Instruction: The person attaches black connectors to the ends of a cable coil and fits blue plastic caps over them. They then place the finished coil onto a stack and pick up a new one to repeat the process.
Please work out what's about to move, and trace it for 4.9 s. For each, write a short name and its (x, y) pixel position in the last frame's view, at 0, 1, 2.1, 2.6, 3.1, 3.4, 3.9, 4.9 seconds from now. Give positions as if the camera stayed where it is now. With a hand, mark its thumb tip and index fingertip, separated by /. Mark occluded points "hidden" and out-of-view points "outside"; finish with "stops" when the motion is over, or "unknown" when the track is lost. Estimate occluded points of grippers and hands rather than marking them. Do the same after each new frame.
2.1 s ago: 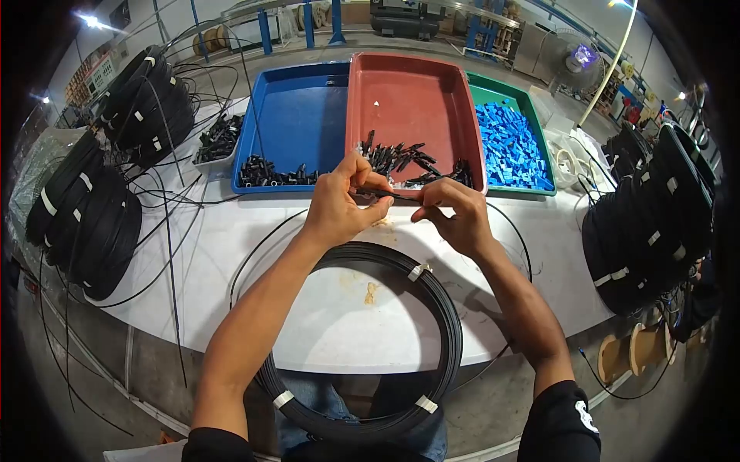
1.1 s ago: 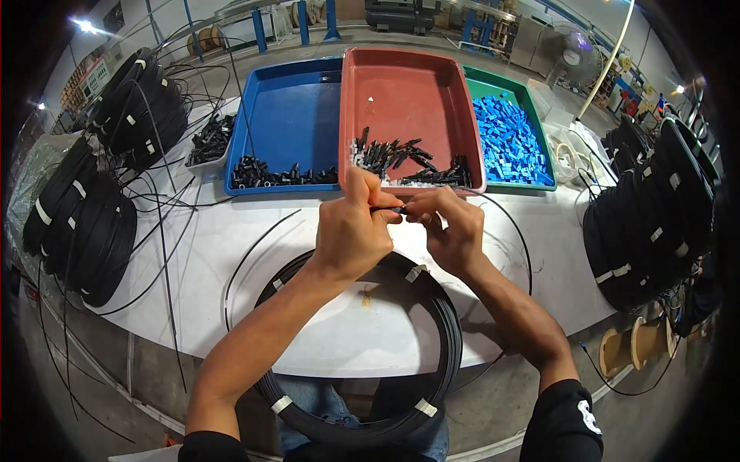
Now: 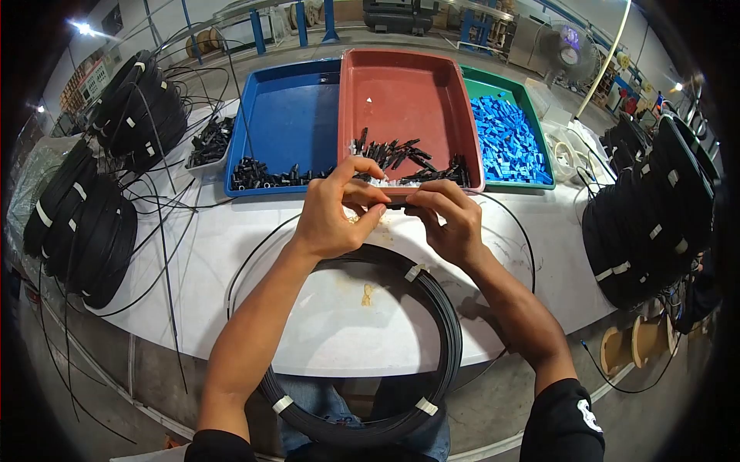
black connector body: (394, 206) (387, 225) (396, 226) (392, 228) (390, 223) (400, 230) (404, 230) (397, 226)
left hand: (380, 207)/(374, 173) (373, 236)/(364, 237) (385, 240)/(368, 240) (377, 246)/(381, 237) (382, 239)/(371, 242) (387, 244)/(370, 237) (389, 246)/(375, 237) (375, 243)/(367, 234)
right hand: (411, 206)/(413, 197) (407, 223)/(401, 220) (406, 228)/(406, 218) (407, 230)/(405, 223) (405, 221)/(404, 215) (410, 230)/(405, 221) (410, 236)/(406, 225) (408, 226)/(408, 216)

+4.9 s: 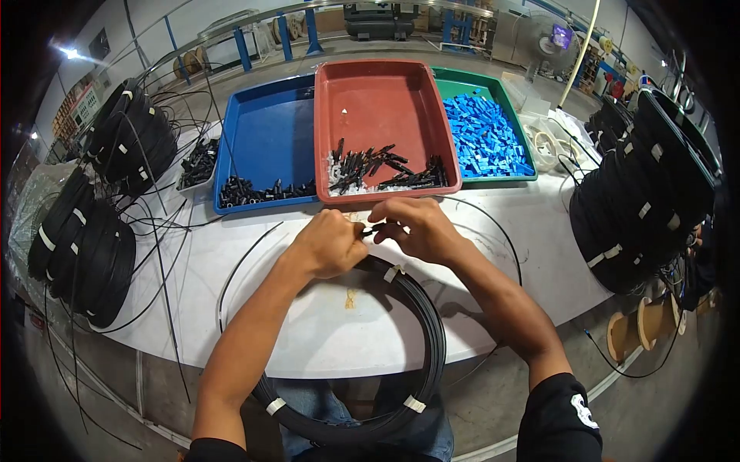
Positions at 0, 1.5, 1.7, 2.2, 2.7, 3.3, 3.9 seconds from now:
black connector body: (372, 230) (388, 183) (386, 182) (375, 189) (367, 195) (367, 197) (372, 197)
left hand: (353, 248)/(347, 240) (353, 157)/(351, 155) (354, 184)/(356, 177) (351, 198)/(354, 189) (350, 200)/(352, 191) (350, 203)/(355, 185) (366, 213)/(352, 174)
right hand: (382, 230)/(379, 220) (417, 201)/(393, 183) (417, 195)/(392, 175) (412, 198)/(385, 186) (403, 201)/(378, 191) (404, 203)/(378, 193) (404, 206)/(386, 194)

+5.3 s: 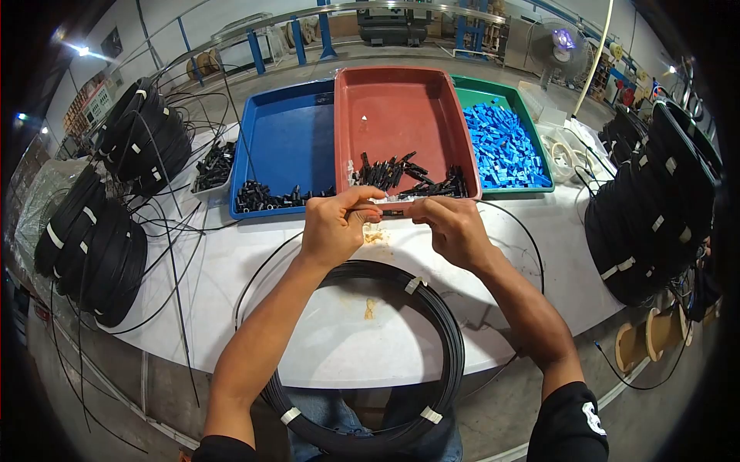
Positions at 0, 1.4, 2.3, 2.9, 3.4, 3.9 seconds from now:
black connector body: (393, 213) (379, 228) (400, 225) (378, 218) (377, 222) (369, 223)
blue plastic cap: hidden hidden hidden (335, 188) (346, 201) (348, 207)
left hand: (365, 206)/(378, 195) (429, 165)/(432, 155) (484, 122)/(483, 117) (345, 196)/(332, 181) (347, 206)/(350, 195) (343, 211)/(353, 202)
right hand: (433, 218)/(412, 212) (396, 250)/(380, 229) (395, 245)/(380, 227) (406, 243)/(382, 219) (411, 239)/(377, 221) (402, 251)/(372, 221)

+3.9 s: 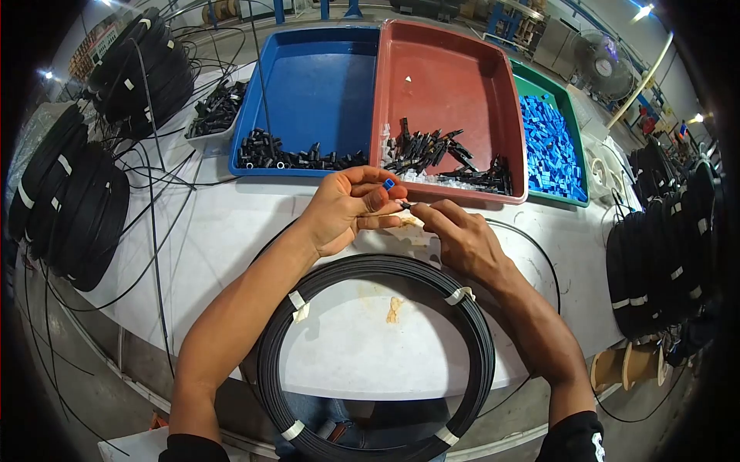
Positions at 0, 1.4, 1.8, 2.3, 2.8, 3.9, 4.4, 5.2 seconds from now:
black cable coil: (375, 362) (375, 362) (375, 362) (375, 362) (375, 362) (375, 362) (354, 408) (296, 431)
black connector body: (407, 206) (420, 214) (415, 217) (417, 223) (420, 225) (419, 207) hidden hidden
blue plastic cap: (388, 184) (388, 209) (388, 215) (403, 224) (407, 225) (401, 206) hidden hidden
left hand: (384, 188)/(393, 177) (386, 212)/(387, 200) (383, 219)/(386, 213) (400, 234)/(401, 222) (404, 233)/(405, 221) (253, 425)/(238, 408) outside/(275, 424) outside
right hand: (438, 245)/(414, 206) (442, 224)/(444, 215) (440, 227)/(440, 220) (441, 236)/(437, 228) (443, 235)/(437, 227) (426, 240)/(421, 219) (431, 409)/(432, 352) (614, 383)/(536, 370)

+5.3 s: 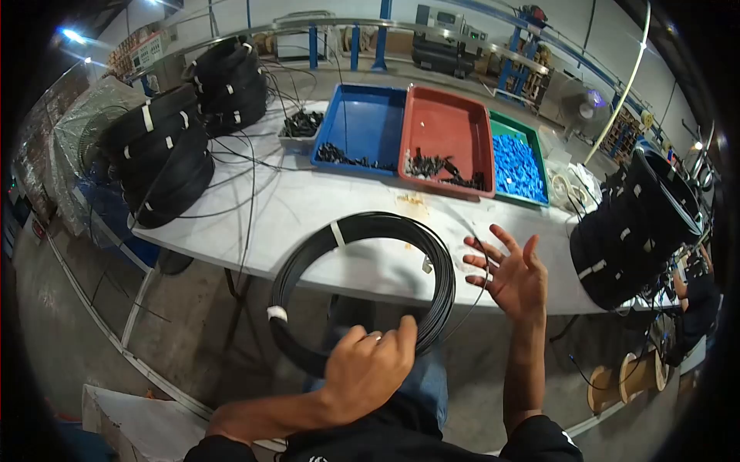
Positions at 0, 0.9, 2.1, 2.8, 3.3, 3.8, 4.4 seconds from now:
black cable coil: (363, 296) (408, 275) stops
small black connector boot: hidden hidden hidden hidden (366, 140) (428, 158) (433, 169)
left hand: (395, 346)/(406, 321) (477, 279)/(494, 251) (338, 161)/(346, 159) (340, 162)/(352, 161) (363, 139)/(362, 133) (426, 162)/(426, 154) (429, 172)/(429, 164)
right hand: (531, 233)/(490, 228) (438, 182)/(438, 178) (439, 192)/(444, 183) (439, 192)/(445, 182) (453, 181)/(452, 174) (461, 178)/(460, 163) (454, 180)/(452, 172)

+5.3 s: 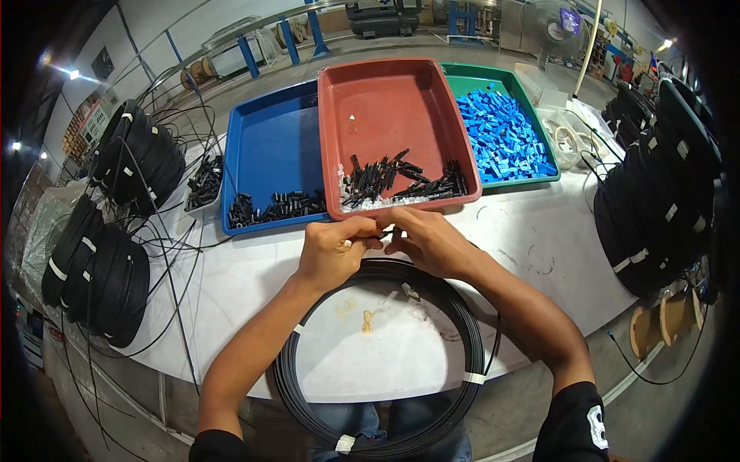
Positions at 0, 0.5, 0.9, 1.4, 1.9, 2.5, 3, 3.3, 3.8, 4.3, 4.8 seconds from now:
small black connector boot: (385, 233) (407, 218) (406, 227) (405, 228) hidden hidden hidden hidden hidden hidden hidden
black connector body: hidden hidden hidden hidden (370, 178) (378, 166) (362, 184) (362, 184) (363, 195) (359, 195) (353, 189)
left hand: (369, 237)/(377, 231) (334, 196)/(341, 188) (363, 202)/(368, 195) (359, 177)/(363, 169) (359, 191)/(366, 175) (381, 176)/(373, 145) (371, 186)/(357, 177) (369, 181)/(379, 169) (372, 187)/(376, 171) (370, 194)/(370, 176) (364, 192)/(357, 170)
right hand: (391, 246)/(377, 225) (412, 238)/(399, 216) (401, 238)/(394, 225) stops

